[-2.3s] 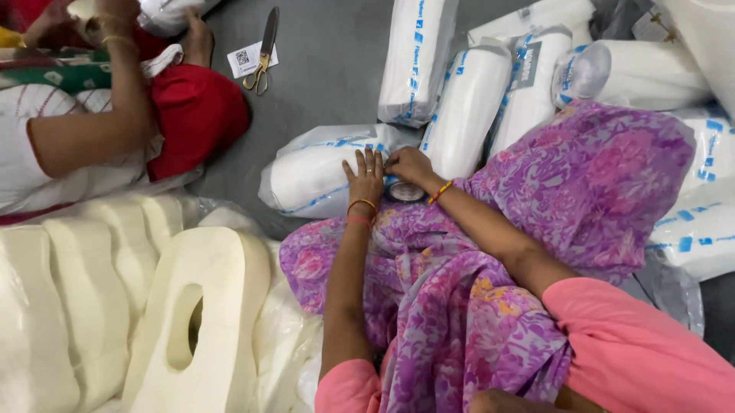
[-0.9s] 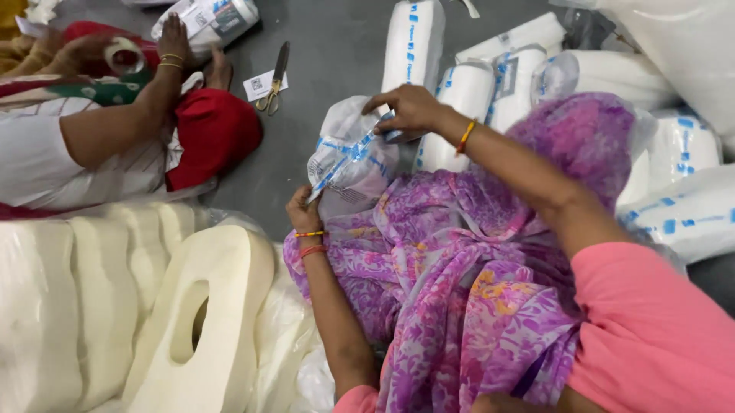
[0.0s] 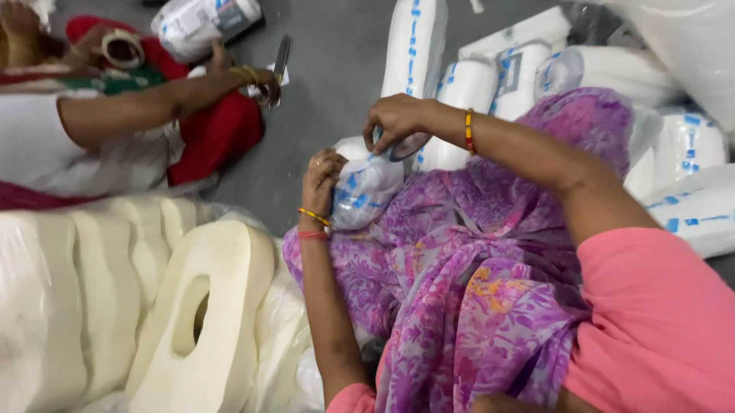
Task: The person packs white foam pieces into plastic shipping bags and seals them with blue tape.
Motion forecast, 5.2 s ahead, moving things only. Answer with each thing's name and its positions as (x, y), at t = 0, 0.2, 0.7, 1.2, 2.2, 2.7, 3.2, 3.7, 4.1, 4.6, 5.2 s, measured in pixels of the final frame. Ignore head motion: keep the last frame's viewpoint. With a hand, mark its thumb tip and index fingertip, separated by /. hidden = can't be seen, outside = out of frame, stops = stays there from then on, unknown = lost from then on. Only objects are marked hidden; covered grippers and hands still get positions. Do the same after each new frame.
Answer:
white foam piece in plastic shipping bag: (363, 186) (355, 181) (332, 171) (311, 179) (383, 191) (378, 193) (348, 159) (334, 153) (331, 170) (343, 187) (328, 179)
blue tape roll: (404, 143) (395, 157) (355, 176) (392, 170) (401, 153) (367, 167) (363, 152) (369, 162) (368, 182) (370, 183) (372, 187)
left hand: (335, 176)/(342, 168) (327, 169)/(324, 166) (321, 166)/(278, 151) (267, 164)/(250, 153) (312, 187)/(324, 186) (418, 205)/(349, 184) (344, 151)/(303, 140) (325, 171)/(291, 138) (358, 172)/(308, 132) (342, 172)/(304, 158) (346, 177)/(304, 153)
right hand: (378, 158)/(371, 150) (367, 159)/(362, 152) (347, 187)/(339, 158) (383, 174)/(383, 160) (368, 153)/(374, 146) (338, 162)/(342, 153) (334, 144)/(346, 134) (353, 154)/(359, 150) (353, 180)/(357, 172) (351, 179)/(353, 171) (358, 184)/(362, 171)

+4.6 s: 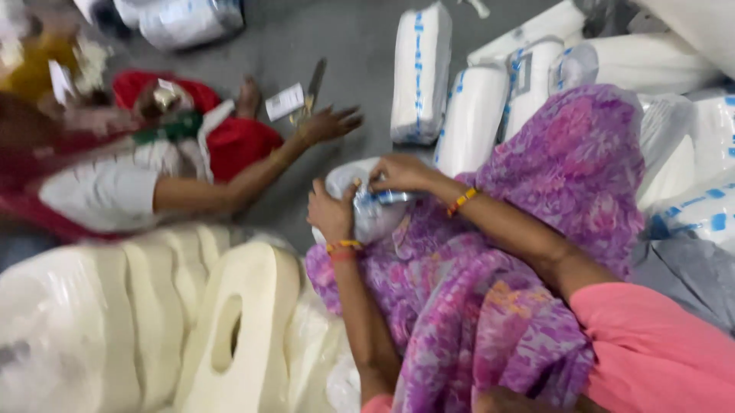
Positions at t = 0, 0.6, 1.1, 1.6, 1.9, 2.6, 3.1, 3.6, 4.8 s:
white foam piece in plastic shipping bag: (365, 201) (332, 180) (306, 109) (337, 235) (342, 250) (336, 146) (385, 174) (389, 170) (546, 30)
blue tape roll: (392, 194) (390, 197) (375, 191) (381, 214) (377, 213) (422, 222) (429, 204) (427, 185) (459, 182)
left hand: (362, 187)/(326, 179) (365, 190)/(323, 174) (345, 202)/(312, 181) (305, 305)/(293, 297) (302, 327)/(290, 315) (332, 217)/(299, 197) (411, 191)/(366, 151) (382, 172)/(354, 138) (491, 121)/(491, 105)
right hand: (372, 193)/(374, 184) (377, 196)/(380, 183) (368, 200)/(366, 195) (380, 227)/(363, 222) (374, 225)/(355, 222) (412, 215)/(413, 210) (420, 207)/(423, 200) (420, 190)/(423, 185) (420, 200)/(425, 200)

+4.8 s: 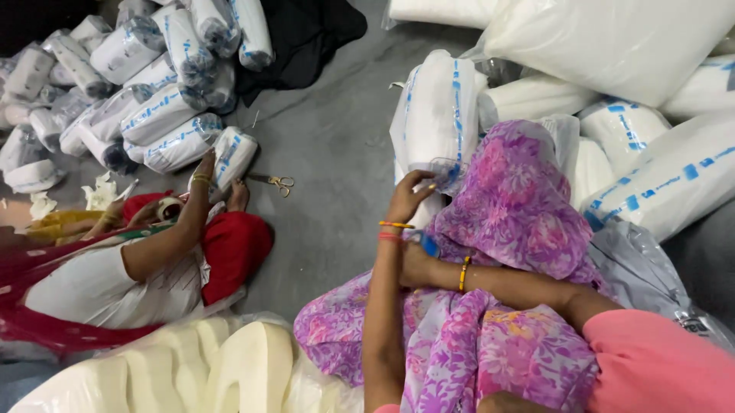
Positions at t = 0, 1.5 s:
white foam piece in plastic shipping bag: (442, 120) (425, 109)
blue tape roll: (426, 244) (357, 238)
left hand: (433, 190)/(431, 177) (307, 312)/(299, 310)
right hand: (395, 269)/(400, 267) (355, 249)/(354, 244)

